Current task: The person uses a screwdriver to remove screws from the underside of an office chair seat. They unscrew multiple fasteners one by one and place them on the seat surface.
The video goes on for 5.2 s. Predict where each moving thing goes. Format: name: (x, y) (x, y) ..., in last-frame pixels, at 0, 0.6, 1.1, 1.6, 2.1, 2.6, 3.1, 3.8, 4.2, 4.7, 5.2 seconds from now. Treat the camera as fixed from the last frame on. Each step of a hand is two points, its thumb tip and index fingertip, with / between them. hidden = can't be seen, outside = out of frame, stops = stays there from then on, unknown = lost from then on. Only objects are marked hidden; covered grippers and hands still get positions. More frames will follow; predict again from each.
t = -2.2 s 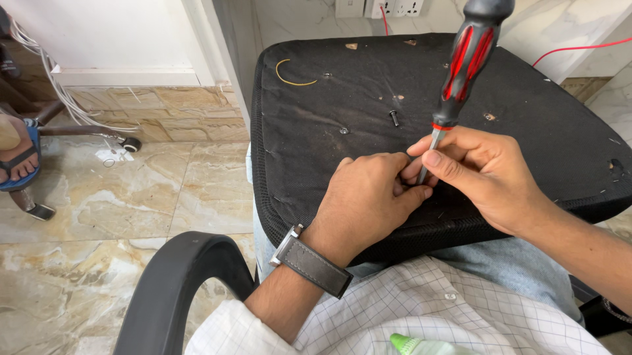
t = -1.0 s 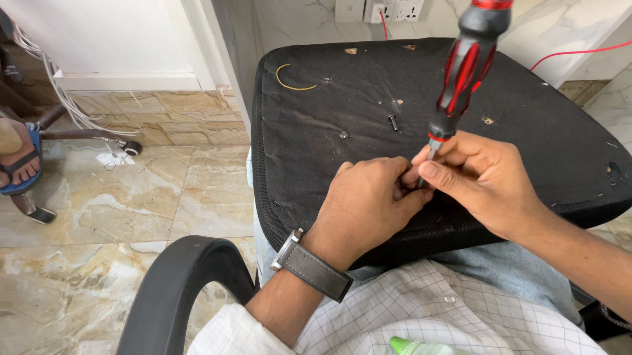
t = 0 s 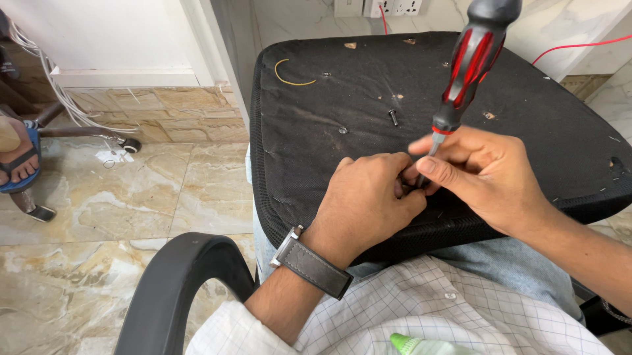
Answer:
right hand: (429, 165)/(417, 153) (428, 167)/(423, 165) (429, 167)/(420, 158) (427, 165)/(419, 162) (431, 163)/(422, 163) (428, 162)/(412, 164) (432, 159)/(420, 162) stops

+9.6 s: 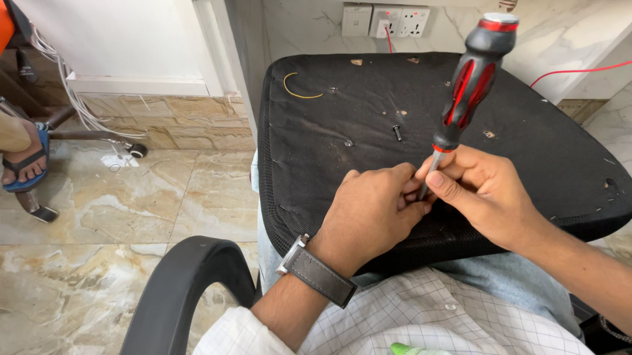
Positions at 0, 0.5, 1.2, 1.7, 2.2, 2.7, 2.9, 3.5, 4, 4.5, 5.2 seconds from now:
red and black screwdriver: (457, 118) (453, 121) (454, 126) (469, 121) (459, 121) (454, 119) (449, 116) (458, 122) (472, 132) (459, 123) (440, 134)

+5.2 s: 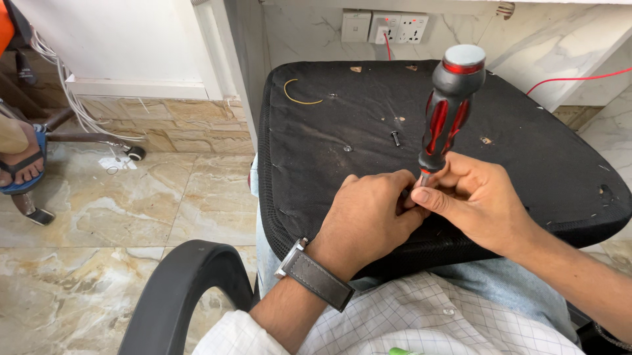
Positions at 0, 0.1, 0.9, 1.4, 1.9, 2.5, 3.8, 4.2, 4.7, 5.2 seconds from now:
red and black screwdriver: (438, 141) (440, 137) (468, 123) (474, 122) (475, 124) (486, 120) (486, 123) (479, 122) (479, 115) (502, 115)
right hand: (422, 193)/(421, 189) (422, 190)/(420, 190) (433, 174)/(416, 185) (439, 170)/(419, 182) (437, 175)/(421, 180) (441, 169)/(426, 173) (446, 167)/(429, 173) (443, 167)/(430, 173) (447, 165)/(432, 170) (453, 163)/(437, 168)

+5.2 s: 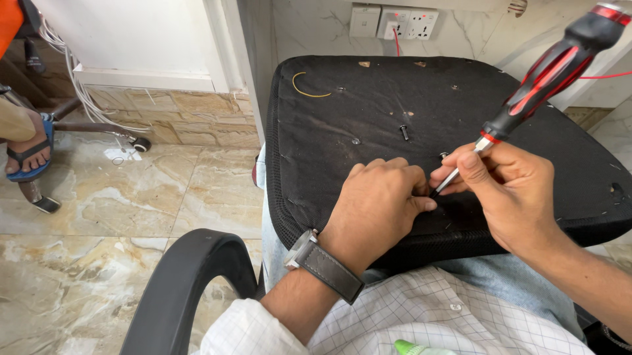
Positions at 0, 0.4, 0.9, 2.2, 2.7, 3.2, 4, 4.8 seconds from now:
red and black screwdriver: (517, 109) (512, 108) (508, 107) (505, 113) (499, 111) (493, 112) (457, 139) (430, 132)
left hand: (434, 203)/(417, 198) (440, 206)/(411, 197) (434, 213)/(416, 211) (435, 207)/(412, 201) (435, 210)/(412, 200) (437, 205)/(411, 200) (427, 203)/(414, 204) (432, 205)/(423, 194)
right hand: (465, 157)/(448, 162) (462, 157)/(446, 161) (459, 155)/(447, 161) (450, 165)/(434, 160) (447, 169)/(435, 171) (441, 172)/(437, 172) (433, 172)/(435, 177) (439, 162)/(427, 170)

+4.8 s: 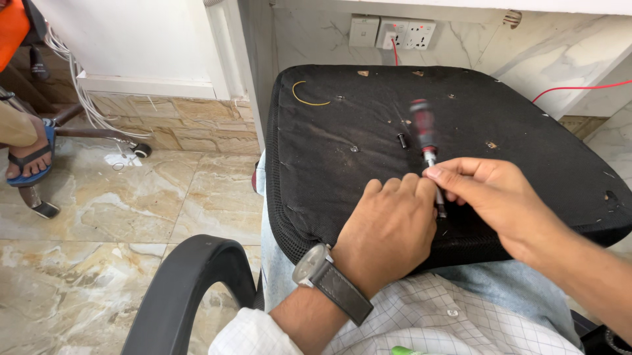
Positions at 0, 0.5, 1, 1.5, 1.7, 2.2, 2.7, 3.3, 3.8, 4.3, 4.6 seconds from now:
red and black screwdriver: (427, 141) (487, 123) (503, 126) (504, 126) (503, 125) (504, 122) (505, 132) (540, 143) (525, 148) (466, 105) (460, 128)
black chair seat: (433, 160) (433, 160) (433, 160) (433, 160) (433, 160) (433, 160) (438, 168) (452, 170) (452, 189) (464, 204) (464, 204)
black screw: hidden (424, 207) hidden hidden hidden (429, 141) (429, 141) (429, 141) (429, 141) hidden hidden
left hand: (430, 213)/(420, 203) (436, 212)/(409, 205) (431, 207)/(414, 206) (433, 207)/(413, 199) (413, 175)/(401, 171) (397, 180)/(392, 165) (309, 151)/(264, 154) (342, 211)/(302, 187) (330, 251)/(288, 214) (407, 201)/(394, 194) (401, 203)/(391, 192)
right hand: (436, 171)/(424, 178) (466, 157)/(460, 166) (459, 160)/(457, 166) (460, 159)/(456, 162) (460, 160)/(456, 163) (461, 157)/(458, 161) (462, 170)/(462, 177) (493, 179)/(488, 188) (474, 196)/(474, 207) (422, 135)/(415, 150) (420, 155)/(414, 166)

